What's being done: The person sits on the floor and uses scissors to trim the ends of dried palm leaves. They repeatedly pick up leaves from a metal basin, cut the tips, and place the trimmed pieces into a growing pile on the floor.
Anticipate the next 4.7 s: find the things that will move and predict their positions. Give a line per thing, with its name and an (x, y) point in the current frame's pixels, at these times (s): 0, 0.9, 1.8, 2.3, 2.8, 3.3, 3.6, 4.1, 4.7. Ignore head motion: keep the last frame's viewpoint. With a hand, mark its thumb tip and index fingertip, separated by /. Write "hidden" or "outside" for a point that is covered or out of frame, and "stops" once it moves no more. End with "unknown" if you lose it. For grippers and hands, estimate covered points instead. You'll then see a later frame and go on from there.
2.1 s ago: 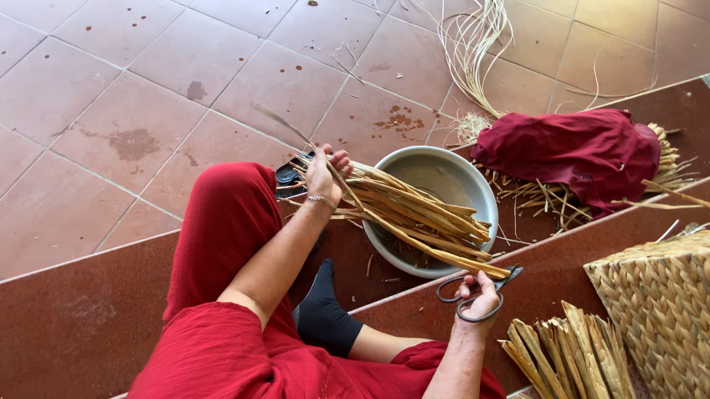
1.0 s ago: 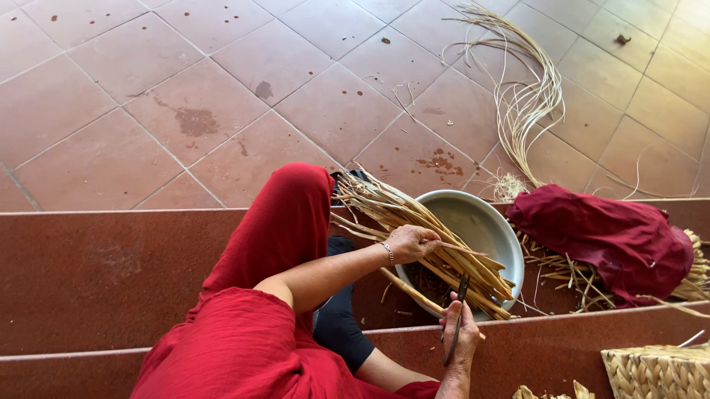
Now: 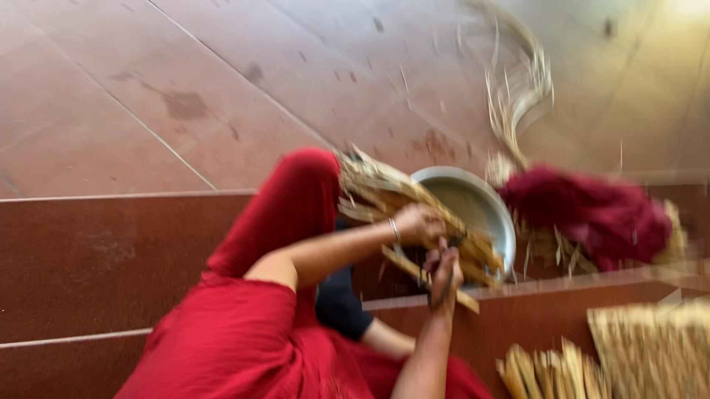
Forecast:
black metal scissors: (446, 269) (452, 294) (417, 272) hidden hidden hidden hidden (476, 281) (478, 311)
dried tan leaf stalk: (408, 267) (407, 282) (416, 229) hidden hidden hidden hidden hidden hidden
dried tan leaf stalk: hidden hidden hidden hidden hidden hidden hidden (495, 245) (457, 297)
left hand: (455, 228)/(452, 218) (441, 245)/(445, 243) (489, 142)/(499, 134) (450, 214)/(450, 203) (417, 222)/(426, 212) (432, 228)/(442, 215) (441, 229)/(452, 213) (454, 246)/(456, 241) (442, 290)/(447, 277)
right hand: (460, 244)/(444, 229) (451, 276)/(444, 283) (407, 255)/(415, 255) (545, 302)/(536, 298) (583, 330)/(575, 325) (573, 312)/(571, 309) (554, 287)/(556, 286) (481, 249)/(479, 249) (462, 291)/(471, 293)

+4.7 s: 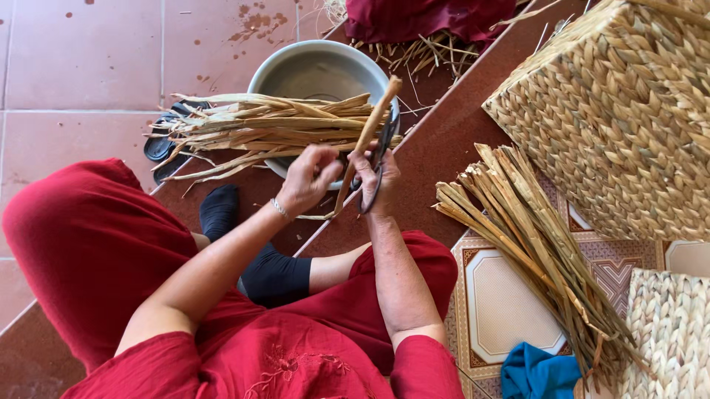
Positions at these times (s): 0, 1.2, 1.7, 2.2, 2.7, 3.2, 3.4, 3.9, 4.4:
black metal scissors: (379, 158) (355, 176) (362, 169) (355, 174) (353, 175) (362, 166) (373, 164) (419, 172) (441, 158)
dried tan leaf stalk: (355, 161) (307, 203) (305, 196) (294, 200) (286, 198) (316, 197) (329, 196) (323, 138) (290, 165)
left hand: (338, 165)/(334, 151) (338, 139)/(342, 137) (338, 147)/(345, 147) (341, 137)/(342, 144) (339, 143)/(340, 149) (340, 139)/(343, 136) (343, 138)/(348, 132) (274, 117)/(274, 108) (250, 77)/(262, 82)
right hand: (355, 153)/(364, 147) (348, 165)/(346, 153) (359, 160)/(351, 158) (350, 166)/(343, 156) (349, 165)/(343, 160) (344, 163)/(343, 162) (357, 157)/(358, 158) (433, 147)/(421, 147) (439, 136)/(449, 137)

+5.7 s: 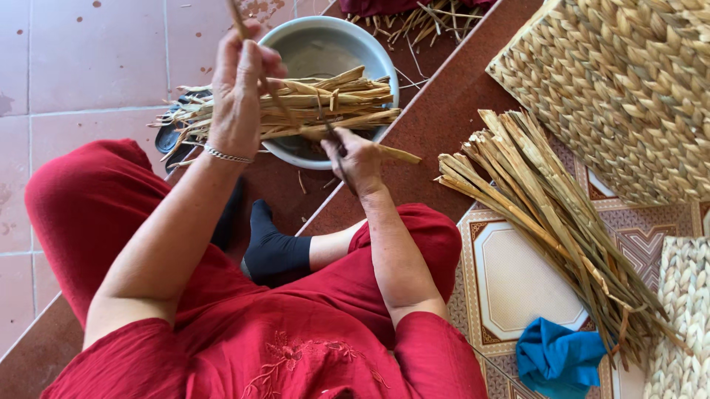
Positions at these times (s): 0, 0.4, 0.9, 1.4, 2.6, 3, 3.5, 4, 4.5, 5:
black metal scissors: (336, 150) (552, 201) (550, 255) (516, 225) (435, 159) (415, 154) (407, 153) (406, 154) (407, 153) (362, 163)
dried tan leaf stalk: (300, 124) (582, 198) (557, 239) hidden hidden hidden hidden hidden hidden hidden
dried tan leaf stalk: hidden hidden hidden hidden (319, 157) (325, 170) (327, 171) (326, 170) (326, 170) (319, 152)
left hand: (246, 47)/(256, 35) (243, 59)/(261, 55) (294, 92)/(295, 84) (305, 117)/(303, 108) (305, 157)/(312, 158) (357, 172)/(359, 165) (362, 162)/(364, 160) (362, 162)/(357, 155) (362, 160)/(363, 159) (345, 127)/(348, 126)
right hand: (328, 140)/(333, 134) (579, 194)/(567, 171) (591, 265)/(578, 238) (532, 204)/(517, 205) (432, 144)/(431, 132) (393, 143)/(403, 133) (378, 152)/(391, 136) (376, 154)/(390, 141) (378, 153)/(392, 140) (356, 153)/(355, 142)

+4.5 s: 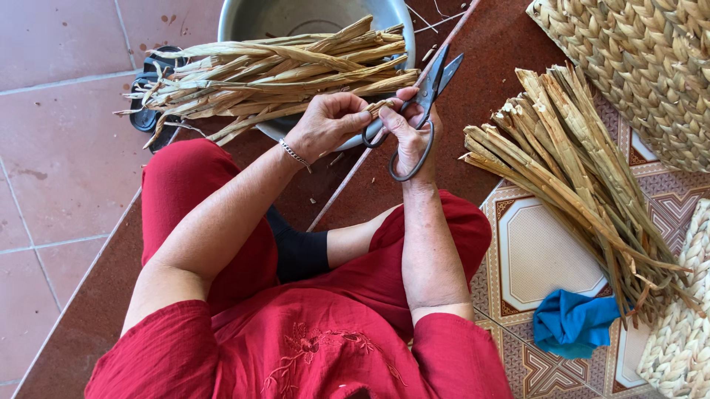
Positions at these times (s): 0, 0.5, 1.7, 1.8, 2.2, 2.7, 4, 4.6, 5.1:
black metal scissors: (420, 109) (369, 124) (370, 125) (371, 125) (371, 122) (367, 125) (361, 122) (387, 107) (409, 104)
dried tan leaf stalk: (327, 133) (317, 111) (320, 152) (320, 152) (316, 149) (310, 145) (312, 108) (326, 115) (313, 124)
left hand: (368, 118)/(368, 115) (345, 78)/(349, 76) (342, 84)/(347, 84) (342, 81)/(348, 85) (345, 81)/(348, 81) (345, 82)/(349, 89) (338, 80)/(341, 85) (351, 104)/(355, 103) (356, 133)/(357, 134)
right hand: (386, 110)/(402, 93) (362, 115)/(358, 96) (363, 111)/(351, 117) (368, 110)/(350, 119) (363, 110)/(352, 113) (360, 114)/(355, 121) (362, 111)/(342, 116) (388, 91)/(367, 109) (400, 86)/(391, 92)

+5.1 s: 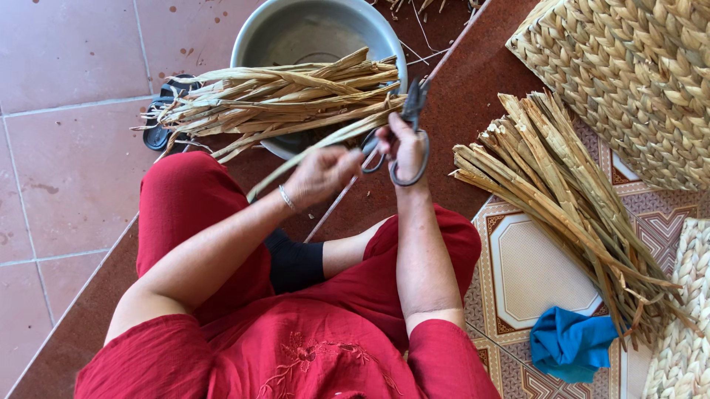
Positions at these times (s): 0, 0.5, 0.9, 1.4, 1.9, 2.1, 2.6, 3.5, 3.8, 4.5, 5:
black metal scissors: (406, 131) (420, 129) (405, 129) (399, 131) (368, 141) (377, 140) (394, 136) (585, 224) (651, 305) (623, 301) (463, 147)
dried tan leaf stalk: (316, 149) (268, 81) (274, 143) (287, 141) (292, 150) (280, 124) (283, 132) (423, 164) (510, 180) hidden hidden
left hand: (356, 157)/(357, 158) (175, 39)/(189, 27) (300, 104)/(311, 83) (313, 151)/(319, 123) (348, 135)/(347, 119) (314, 103)/(316, 91) (311, 110)/(315, 107) (332, 162)/(328, 149) (404, 155)/(415, 144) (470, 145)/(492, 103) (317, 80)/(320, 72)
right hand: (397, 115)/(389, 121) (407, 117)/(403, 129) (411, 117)/(390, 111) (410, 119)/(381, 110) (371, 130)/(351, 134) (385, 127)/(361, 120) (392, 126)/(377, 122) (598, 203)/(589, 204) (680, 292)/(662, 285) (639, 287)/(652, 286) (466, 128)/(451, 121)

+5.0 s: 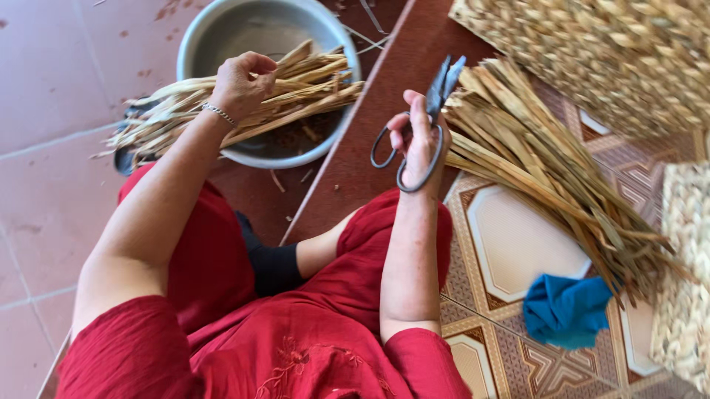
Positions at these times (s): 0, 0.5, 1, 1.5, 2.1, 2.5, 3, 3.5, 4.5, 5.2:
black metal scissors: (425, 122) (381, 118) (373, 105) (353, 110) (338, 124) (357, 117) (354, 118) (360, 115) (362, 114) (321, 136)
dried tan leaf stalk: hidden hidden (322, 137) (329, 160) (307, 168) (297, 175) (291, 175) (297, 138) (297, 136) (283, 154)
left hand: (274, 78)/(276, 70) (292, 108)/(290, 101) (315, 165)/(305, 154) (329, 165)/(326, 160) (311, 111)/(311, 102) (321, 123)/(314, 117) (318, 129)/(315, 123) (322, 127)/(321, 115) (320, 116)/(322, 115) (300, 96)/(303, 101)
right hand: (423, 102)/(409, 98) (368, 108)/(366, 113) (346, 105)/(360, 92) (333, 113)/(337, 101) (318, 133)/(322, 115) (329, 124)/(338, 102) (328, 127)/(334, 109) (333, 121)/(343, 101) (332, 118)/(343, 104) (309, 129)/(313, 118)

